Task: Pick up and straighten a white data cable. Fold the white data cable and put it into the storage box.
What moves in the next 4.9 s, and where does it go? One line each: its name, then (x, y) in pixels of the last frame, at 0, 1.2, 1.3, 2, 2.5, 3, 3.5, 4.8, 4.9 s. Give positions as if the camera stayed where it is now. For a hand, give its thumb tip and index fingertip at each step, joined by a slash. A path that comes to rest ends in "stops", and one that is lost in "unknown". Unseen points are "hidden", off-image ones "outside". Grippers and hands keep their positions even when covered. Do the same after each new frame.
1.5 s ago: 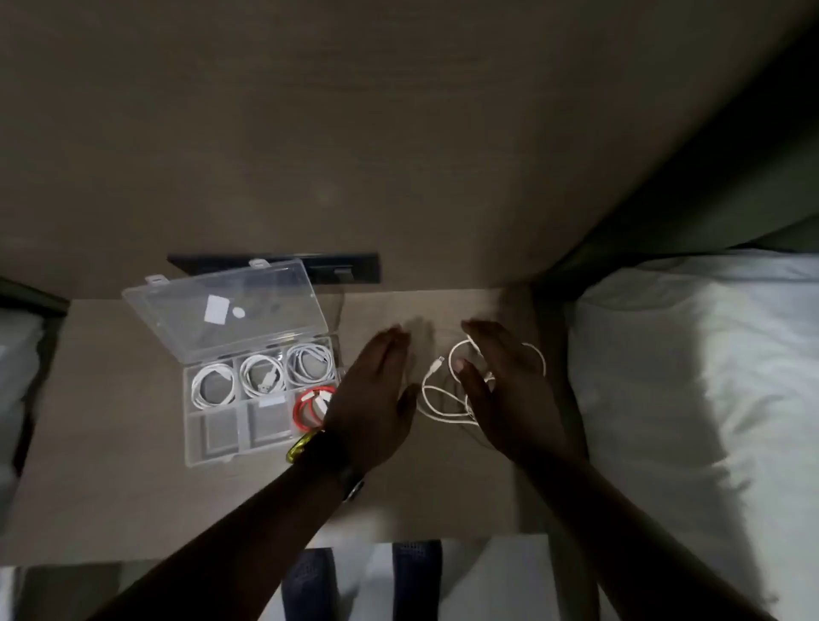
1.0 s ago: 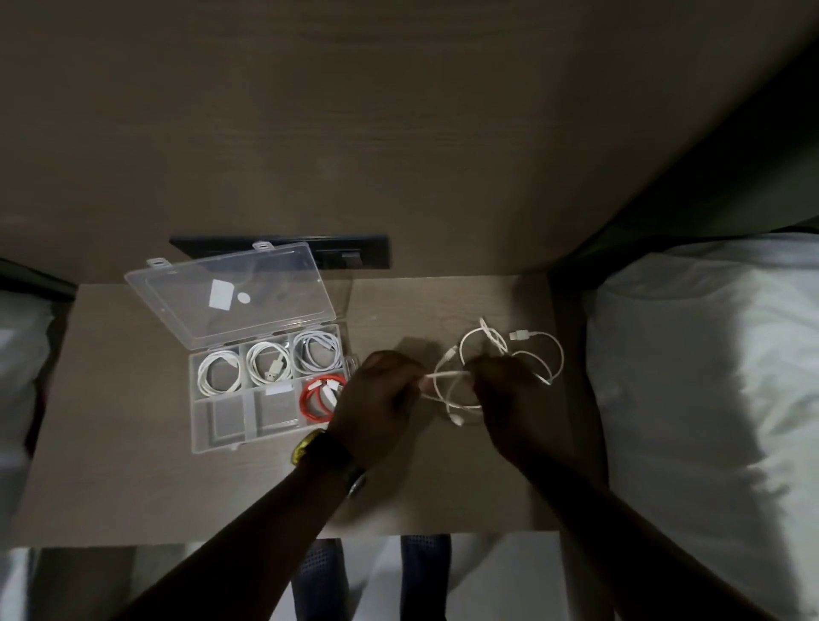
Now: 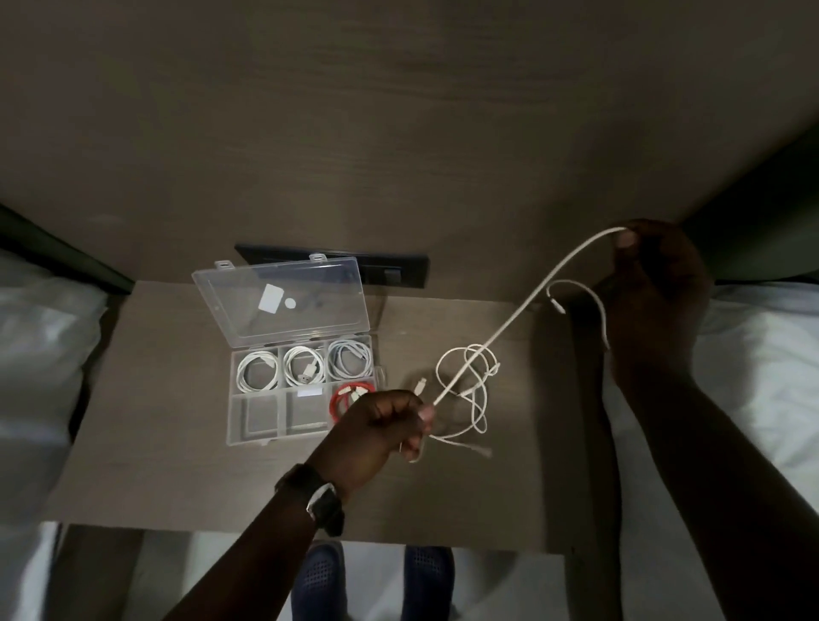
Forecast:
white data cable: (550, 277) (505, 305) (486, 293) (460, 347) (467, 345) (390, 378) (387, 353) (290, 416) (269, 412)
left hand: (431, 410)/(432, 428) (431, 412)/(433, 447) (428, 389)/(429, 427) (427, 339)/(442, 356) (458, 340)/(482, 372) (375, 305)/(400, 293) (341, 303)/(361, 293) (286, 329)/(306, 350) (273, 331)/(290, 351)
right hand: (626, 232)/(623, 229) (546, 291)/(548, 283) (511, 343)/(508, 291) (473, 366)/(476, 388) (468, 345)/(463, 344) (435, 424)/(437, 434) (425, 397)/(414, 390) (367, 414)/(344, 411) (342, 450)/(314, 445)

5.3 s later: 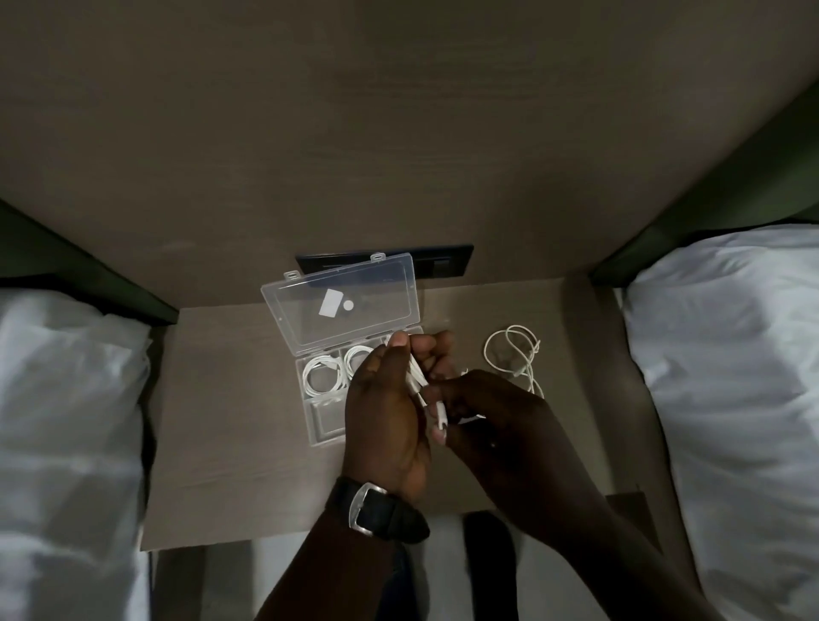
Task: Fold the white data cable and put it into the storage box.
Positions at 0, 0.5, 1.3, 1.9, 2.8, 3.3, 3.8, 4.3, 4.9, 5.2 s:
white data cable: (420, 382) (408, 384) (446, 410) (410, 434) (378, 399) (377, 401) (377, 406) stops
left hand: (407, 335)/(442, 345) (401, 344)/(432, 348) (435, 379)/(457, 384) (404, 433)/(431, 430) (353, 406)/(352, 393) (354, 415)/(352, 394) (374, 420)/(359, 396) (377, 421)/(369, 397) (364, 427)/(363, 401) (382, 418)/(363, 401)
right hand: (434, 427)/(419, 397) (404, 424)/(415, 407) (434, 422)/(433, 389) (400, 455)/(407, 434) (379, 411)/(386, 389) (383, 406)/(380, 373) (390, 399)/(379, 393) (392, 424)/(392, 397) (398, 429)/(394, 404) (396, 411)/(392, 404)

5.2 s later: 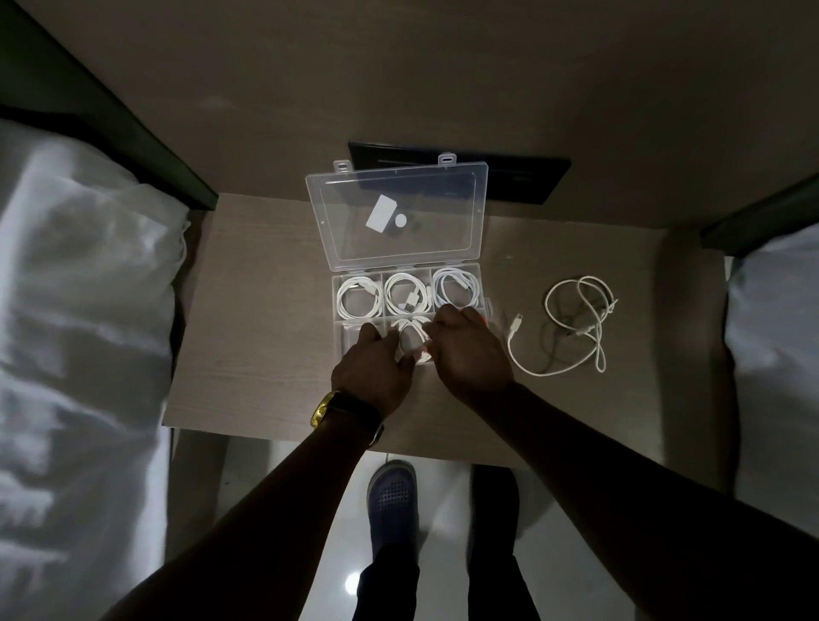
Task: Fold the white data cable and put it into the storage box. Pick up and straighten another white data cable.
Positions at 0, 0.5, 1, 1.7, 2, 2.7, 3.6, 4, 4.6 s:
white data cable: (576, 324) (576, 324) (576, 324) (579, 313) (579, 316) (622, 317) (681, 325) (600, 342) (705, 299)
left hand: (417, 349)/(398, 328) (417, 345)/(400, 329) (403, 351)/(396, 316) (426, 359)/(431, 340) (505, 353)/(524, 334) (576, 375)/(561, 380) (700, 331)/(750, 349) (570, 272)/(569, 247) (659, 341)/(659, 368)
right hand: (433, 345)/(429, 337) (432, 357)/(435, 332) (444, 369)/(434, 332) (520, 355)/(541, 347) (542, 378)/(544, 354) (624, 352)/(617, 346) (701, 292)/(674, 287) (635, 405)/(618, 365) (811, 237)/(795, 247)

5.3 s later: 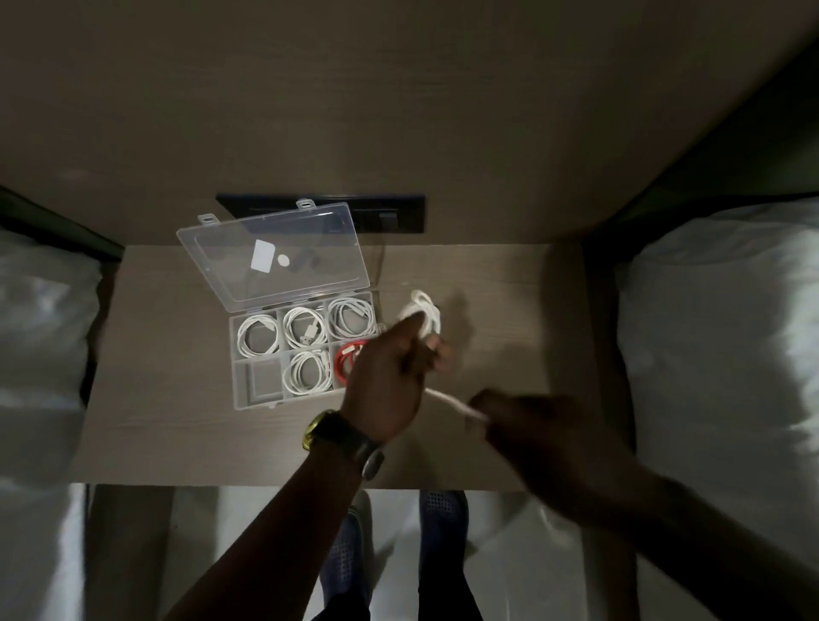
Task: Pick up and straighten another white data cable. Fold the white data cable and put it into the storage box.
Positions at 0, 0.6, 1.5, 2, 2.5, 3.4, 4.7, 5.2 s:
white data cable: (425, 327) (384, 333) (413, 373) (378, 398) (349, 415) (302, 414) (243, 390) (246, 386)
left hand: (424, 327)/(437, 330) (362, 292)/(379, 279) (372, 340)/(399, 357) (366, 353)/(392, 358) (346, 381)/(371, 380) (323, 421)/(340, 435) (227, 396)/(230, 370) (236, 378)/(231, 373)
right hand: (473, 424)/(461, 418) (431, 448)/(449, 447) (420, 418)/(404, 410) (398, 427)/(398, 404) (373, 423)/(382, 415) (333, 437)/(326, 444) (261, 376)/(267, 375) (269, 382)/(267, 365)

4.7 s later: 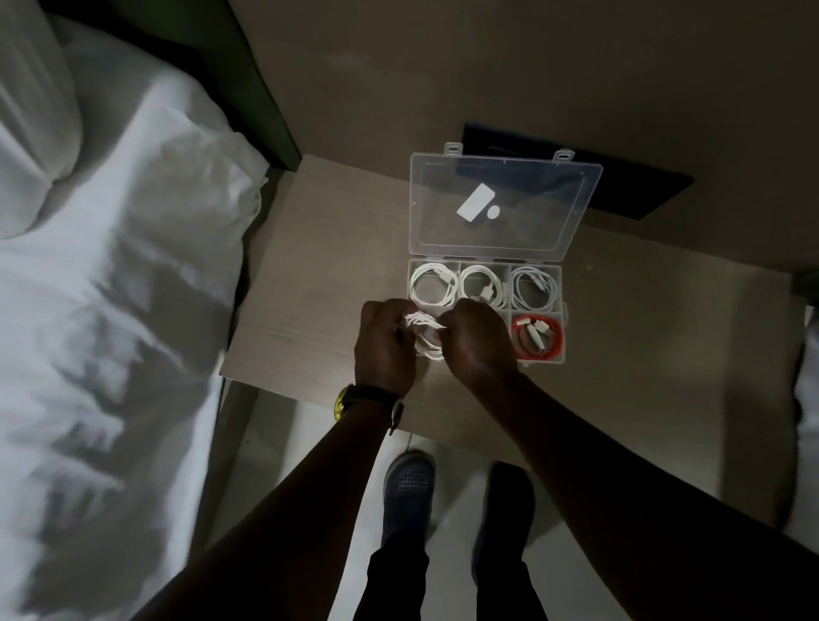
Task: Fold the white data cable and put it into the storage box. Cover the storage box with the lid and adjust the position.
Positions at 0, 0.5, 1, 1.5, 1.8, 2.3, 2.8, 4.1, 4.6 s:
white data cable: (427, 334) (427, 328) (437, 329) (449, 327) (454, 329) (462, 328) (479, 318) stops
clear plastic storage box with hinged lid: (484, 279) (484, 279) (484, 279) (484, 279) (484, 279) (484, 279) (484, 279) (499, 304) (500, 291)
left hand: (403, 335)/(412, 310) (413, 320)/(409, 312) (415, 342)/(418, 311) (424, 337)/(420, 310) (430, 349)/(420, 314) (438, 344)/(425, 311) (441, 234)/(417, 202) (451, 345)/(446, 324) (426, 306)/(412, 276)
right hand: (442, 325)/(441, 325) (443, 333)/(446, 315) (456, 384)/(454, 330) (497, 358)/(494, 338) (507, 375)/(497, 351) (508, 385)/(495, 350) (626, 222)/(635, 207) (539, 363)/(550, 347) (552, 342)/(568, 315)

